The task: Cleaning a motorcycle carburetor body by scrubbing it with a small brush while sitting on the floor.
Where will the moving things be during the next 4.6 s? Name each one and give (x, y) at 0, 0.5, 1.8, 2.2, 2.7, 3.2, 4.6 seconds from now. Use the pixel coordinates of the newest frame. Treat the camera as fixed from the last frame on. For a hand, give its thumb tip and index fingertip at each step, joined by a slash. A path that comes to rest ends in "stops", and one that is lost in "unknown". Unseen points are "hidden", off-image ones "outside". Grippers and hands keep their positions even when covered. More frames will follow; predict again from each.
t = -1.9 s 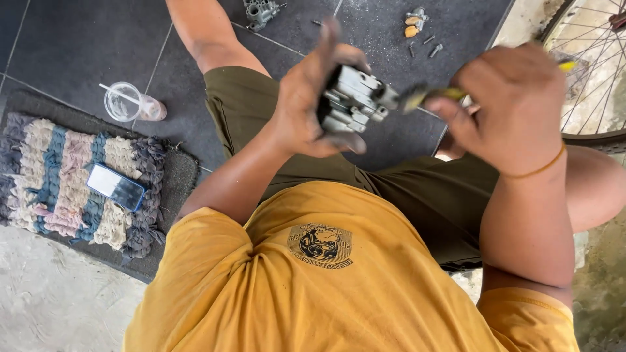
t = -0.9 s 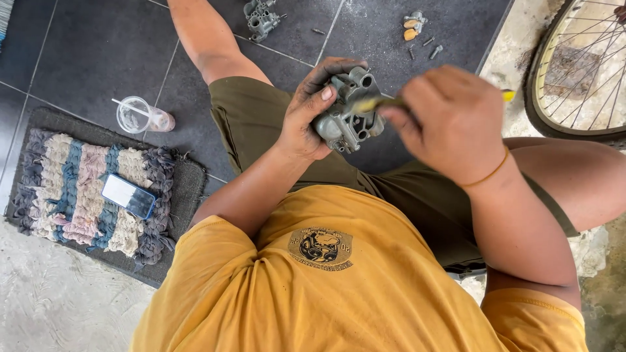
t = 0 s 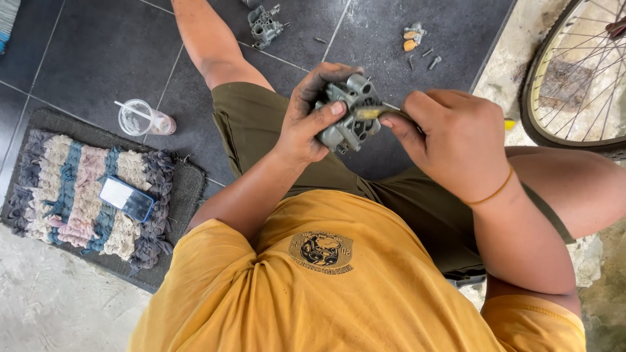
grey metal carburetor body: (348, 113) (356, 119) (354, 109) (357, 112) (356, 113) (353, 113) (360, 132)
small yellow-handled brush: (391, 112) (393, 118) (408, 96) (407, 91) (401, 99) (389, 112) (414, 119)
left hand: (341, 110)/(346, 78) (353, 118)/(362, 87) (346, 101)/(358, 70) (352, 103)/(364, 69) (355, 104)/(365, 70) (351, 103)/(361, 71) (347, 123)/(360, 94)
right hand: (387, 113)/(420, 123) (399, 120)/(416, 140) (398, 94)/(428, 110) (401, 91)/(427, 106) (391, 99)/(420, 117) (378, 114)/(407, 122) (394, 119)/(431, 122)

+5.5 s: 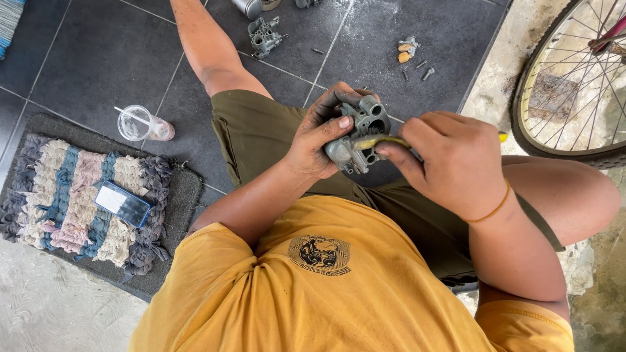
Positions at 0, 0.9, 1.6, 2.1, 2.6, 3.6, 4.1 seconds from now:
grey metal carburetor body: (358, 134) (358, 133) (347, 125) (343, 112) (338, 115) (340, 119) (341, 113)
small yellow-handled brush: (391, 140) (392, 136) (384, 149) (384, 137) (384, 126) (385, 120) (382, 132)
left hand: (350, 126)/(355, 106) (350, 125)/(356, 104) (324, 112)/(346, 90) (322, 97)/(344, 75) (315, 98)/(335, 74) (323, 104)/(337, 80) (320, 99)/(342, 72)
right hand: (381, 142)/(413, 143) (379, 136)/(417, 147) (377, 152)/(413, 156) (373, 143)/(400, 141) (375, 135)/(406, 136) (375, 128)/(406, 130) (373, 138)/(405, 139)

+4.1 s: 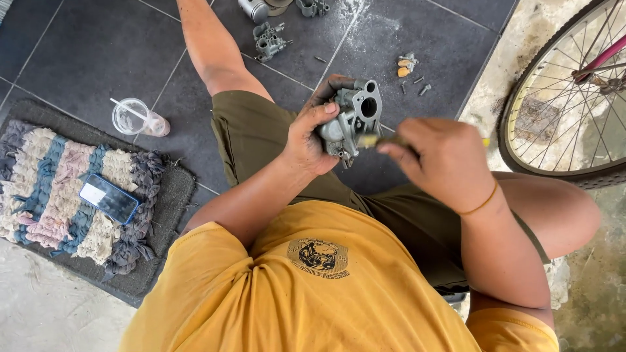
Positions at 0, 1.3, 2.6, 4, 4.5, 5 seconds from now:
grey metal carburetor body: (351, 119) (347, 118) (363, 137) stops
small yellow-handled brush: (389, 141) (401, 129) (409, 118) (393, 113) (391, 116) (389, 117)
left hand: (333, 103)/(355, 79) (333, 104)/(358, 79) (356, 122)/(380, 96) (354, 119)/(374, 95) (355, 120)/(372, 91) (349, 121)/(369, 95)
right hand: (381, 145)/(410, 149) (391, 135)/(415, 139) (401, 125)/(428, 132) (388, 119)/(415, 132) stops

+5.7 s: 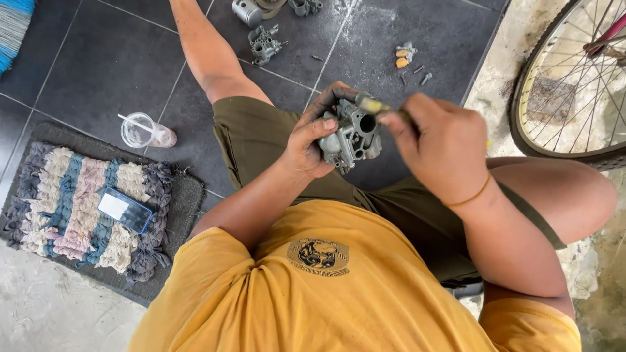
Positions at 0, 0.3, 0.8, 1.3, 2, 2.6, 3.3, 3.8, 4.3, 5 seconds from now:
grey metal carburetor body: (350, 134) (350, 133) (349, 136) (349, 128) (345, 127) (348, 126) (343, 125) (346, 114) (348, 125) (352, 133)
small yellow-handled brush: (389, 110) (390, 108) (375, 117) (362, 132) (382, 124) (367, 147) (382, 145) (378, 141) (381, 130) (421, 122)
left hand: (336, 124)/(358, 96) (335, 123)/(354, 98) (333, 121)/(357, 98) (336, 115)/(357, 89) (329, 115)/(353, 88) (333, 115)/(354, 90) (326, 110)/(349, 84) (340, 104)/(343, 86) (356, 121)/(355, 108) (348, 116)/(357, 105)
right hand: (383, 116)/(409, 123) (383, 112)/(408, 123) (372, 125)/(400, 130) (355, 139)/(385, 145) (380, 130)/(412, 138) (359, 151)/(391, 154) (374, 149)/(406, 150) (369, 139)/(400, 143) (369, 128)/(395, 130) (390, 130)/(430, 130)

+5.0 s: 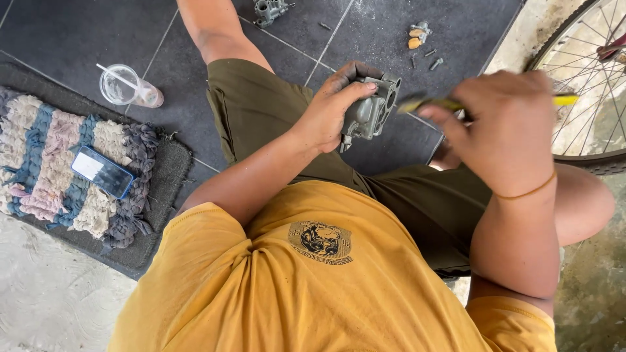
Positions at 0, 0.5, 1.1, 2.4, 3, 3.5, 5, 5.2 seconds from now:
grey metal carburetor body: (370, 108) (366, 99) (345, 75) (327, 47) (336, 58) (349, 54) (346, 57) (344, 52)
small yellow-handled brush: (450, 104) (391, 125) (491, 56) (378, 103) (413, 87) (387, 93) (408, 110) (402, 110)
left hand: (368, 88)/(379, 77) (372, 96)/(379, 83) (334, 54)/(343, 42) (328, 43)/(303, 7) (350, 82)/(295, 29) (364, 72)/(324, 24) (343, 66)/(295, 15) (351, 69)/(295, 17)
right hand: (415, 109)/(458, 113) (379, 125)/(398, 122) (456, 39)/(500, 73) (380, 108)/(394, 113) (415, 95)/(419, 110) (392, 96)/(407, 111) (405, 115)/(408, 131) (391, 118)/(397, 138)

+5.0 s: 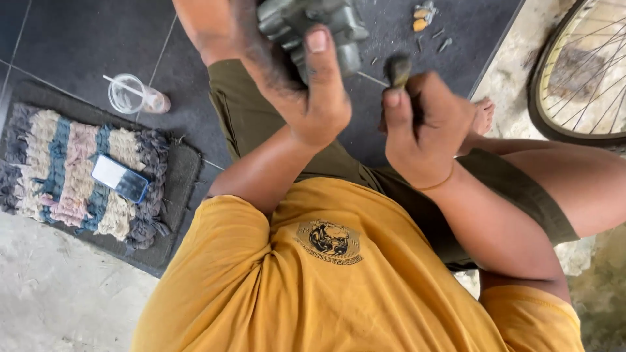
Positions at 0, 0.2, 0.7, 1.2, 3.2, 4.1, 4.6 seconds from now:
grey metal carburetor body: (318, 31) (315, 26) (317, 35) (314, 25) (403, 129) (385, 113) (403, 54)
small yellow-handled brush: (399, 83) (392, 84) (370, 95) (361, 83) outside (448, 272) hidden
left hand: (316, 42)/outside (326, 44)/outside (319, 41)/outside (325, 36)/outside (396, 109)/(423, 78) (381, 90)/(407, 63) (400, 25)/(424, 2)
right hand: (396, 89)/(401, 106) (381, 94)/(389, 115) (370, 96)/(380, 112) (365, 95)/(376, 108) outside/(623, 10) (515, 328)/(527, 330) unknown

